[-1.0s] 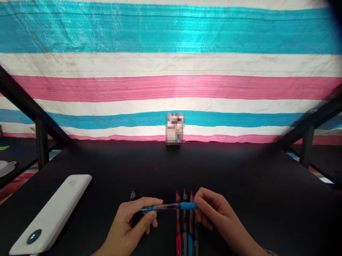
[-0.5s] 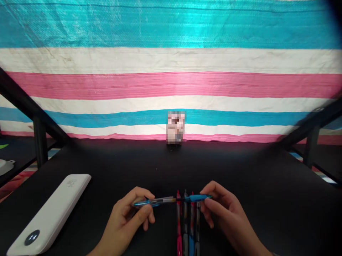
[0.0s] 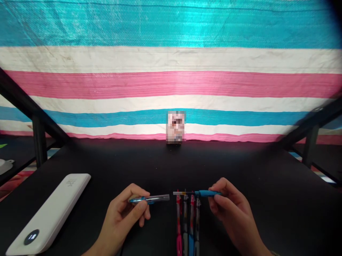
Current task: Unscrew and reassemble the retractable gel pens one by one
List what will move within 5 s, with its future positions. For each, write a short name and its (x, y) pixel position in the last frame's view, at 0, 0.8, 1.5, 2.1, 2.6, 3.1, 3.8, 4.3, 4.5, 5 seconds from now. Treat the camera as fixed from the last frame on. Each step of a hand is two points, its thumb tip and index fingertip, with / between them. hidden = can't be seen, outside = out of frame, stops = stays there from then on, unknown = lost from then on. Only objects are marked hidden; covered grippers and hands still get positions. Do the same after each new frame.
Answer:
blue gel pen: (174, 195) (170, 206) (169, 207) (168, 206) (169, 208) (168, 212) (157, 209) (146, 217) (147, 222) (149, 225)
left hand: (146, 198)/(147, 199) (157, 207)/(155, 207) (157, 205)/(155, 207) (156, 204)/(154, 205) (157, 206)/(156, 206) (155, 210)/(156, 207) (147, 192)/(148, 189) (146, 188)/(144, 175) (150, 192)/(147, 183) (150, 195)/(148, 186)
right hand: (213, 194)/(215, 196) (197, 206)/(193, 211) (195, 209)/(192, 212) (192, 210)/(192, 212) (193, 211)/(195, 225) (195, 214)/(197, 235) (188, 228)/(178, 229) (187, 216)/(181, 223) (187, 216)/(181, 224) (186, 217)/(181, 226)

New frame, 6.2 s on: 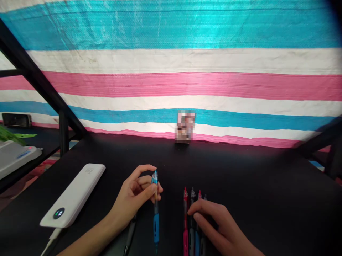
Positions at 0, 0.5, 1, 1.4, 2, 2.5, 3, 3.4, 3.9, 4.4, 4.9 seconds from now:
blue gel pen: (156, 209) (157, 213) (154, 206) (140, 204) (142, 206) stops
pink gel pen: (185, 224) (185, 224) (185, 224) (185, 224) (185, 224) (178, 226) (175, 210) (175, 212) (179, 199) (178, 198) (177, 196)
left hand: (159, 182)/(156, 171) (160, 187)/(157, 177) (158, 180)/(155, 165) (151, 186)/(150, 174) (158, 195)/(165, 190) (179, 219)/(182, 221) (171, 208)/(179, 204) (174, 214)/(175, 217) (163, 199)/(169, 195) (161, 196)/(165, 194) (160, 195)/(164, 193)
right hand: (194, 213)/(190, 220) (194, 213)/(190, 220) (195, 214)/(190, 221) (195, 215)/(190, 222) (196, 211)/(191, 218) (202, 205)/(197, 214) (192, 217)/(194, 230) (194, 211)/(191, 217) (202, 198)/(204, 215) (197, 201)/(199, 210) (202, 194)/(206, 214)

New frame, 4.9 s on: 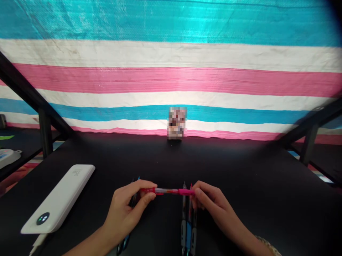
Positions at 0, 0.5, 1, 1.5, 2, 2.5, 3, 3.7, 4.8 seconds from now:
pink gel pen: (169, 191) (169, 190) (169, 189) (173, 184) (173, 180) (173, 182) (171, 191) (170, 192) (170, 196)
left hand: (151, 192)/(155, 189) (152, 191)/(155, 189) (153, 190)/(156, 189) (149, 184)/(152, 184) (147, 180)/(150, 181) (148, 181)/(150, 182) (153, 189)/(156, 190) (154, 190)/(156, 192) (153, 192)/(157, 191)
right hand: (192, 187)/(196, 205) (190, 190)/(194, 199) (191, 187)/(194, 199) (199, 184)/(200, 189) (209, 180)/(211, 184) (208, 182)/(210, 187) (195, 195)/(193, 195) (195, 193)/(192, 203) (191, 197)/(204, 215)

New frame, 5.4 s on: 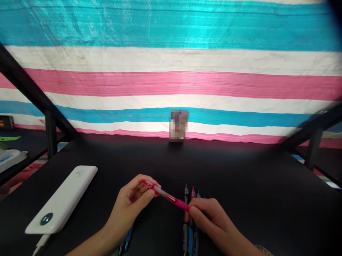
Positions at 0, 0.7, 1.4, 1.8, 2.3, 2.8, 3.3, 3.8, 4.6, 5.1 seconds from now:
pink gel pen: (168, 197) (155, 208) (155, 213) (154, 216) (155, 215) (150, 209) (144, 205) (136, 217) (134, 237) (134, 237)
black gel pen with gray grip: (185, 221) (185, 221) (185, 221) (185, 221) (185, 221) (185, 221) (185, 221) (185, 221) (185, 220) (177, 223)
left hand: (156, 187)/(156, 186) (151, 180)/(149, 168) (153, 183)/(153, 171) (155, 185)/(154, 177) (154, 186)/(154, 176) (151, 179)/(149, 171) (151, 181)/(151, 169) (147, 188)/(150, 183) (181, 221)/(186, 222) (180, 219)/(180, 221)
right hand: (188, 207)/(188, 226) (193, 198)/(186, 210) (193, 197)/(187, 210) (192, 197)/(188, 210) (192, 199)/(188, 212) (192, 200)/(188, 213) (192, 201)/(188, 212) (192, 199)/(188, 210) (197, 197)/(194, 209) (197, 195)/(192, 207)

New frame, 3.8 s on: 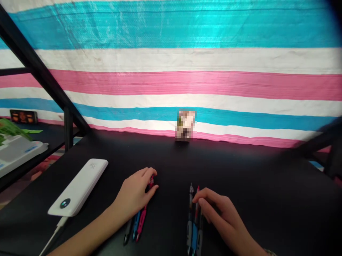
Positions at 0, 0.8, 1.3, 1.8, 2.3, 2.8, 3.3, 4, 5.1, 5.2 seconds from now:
pink gel pen: (144, 210) (145, 224) stops
black gel pen with gray grip: (190, 219) (191, 218) (182, 219) (179, 203) (176, 202) (177, 200) (179, 188) stops
left hand: (154, 184)/(157, 179) (187, 218)/(192, 219) (185, 216)/(185, 218) (179, 200)/(183, 197) (181, 202)/(175, 203) (176, 199)/(178, 202) (169, 185)/(170, 185) (168, 183)/(169, 183) stops
right hand: (198, 197)/(194, 208) (204, 195)/(200, 207) (203, 193)/(198, 205) (193, 203)/(199, 223) (192, 204)/(191, 213) (196, 201)/(192, 205) (201, 190)/(203, 204) (202, 188)/(202, 200) (202, 187)/(209, 207) (202, 189)/(205, 200)

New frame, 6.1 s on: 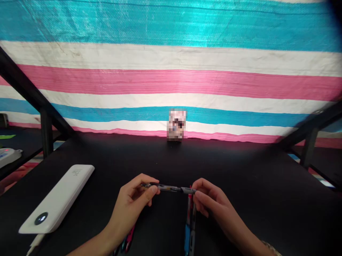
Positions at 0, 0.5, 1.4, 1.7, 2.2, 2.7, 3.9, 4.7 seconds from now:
left hand: (156, 185)/(159, 185) (154, 182)/(155, 182) (149, 180)/(151, 181) (155, 184)/(156, 187) (160, 191)/(160, 194) (158, 187)/(158, 192) (158, 187)/(158, 191) (157, 191)/(158, 191)
right hand: (192, 189)/(192, 196) (201, 187)/(204, 191) (208, 188)/(211, 190) (198, 191)/(202, 194) (195, 192)/(191, 205) (197, 189)/(196, 205) (197, 192)/(198, 208) (194, 200)/(201, 219)

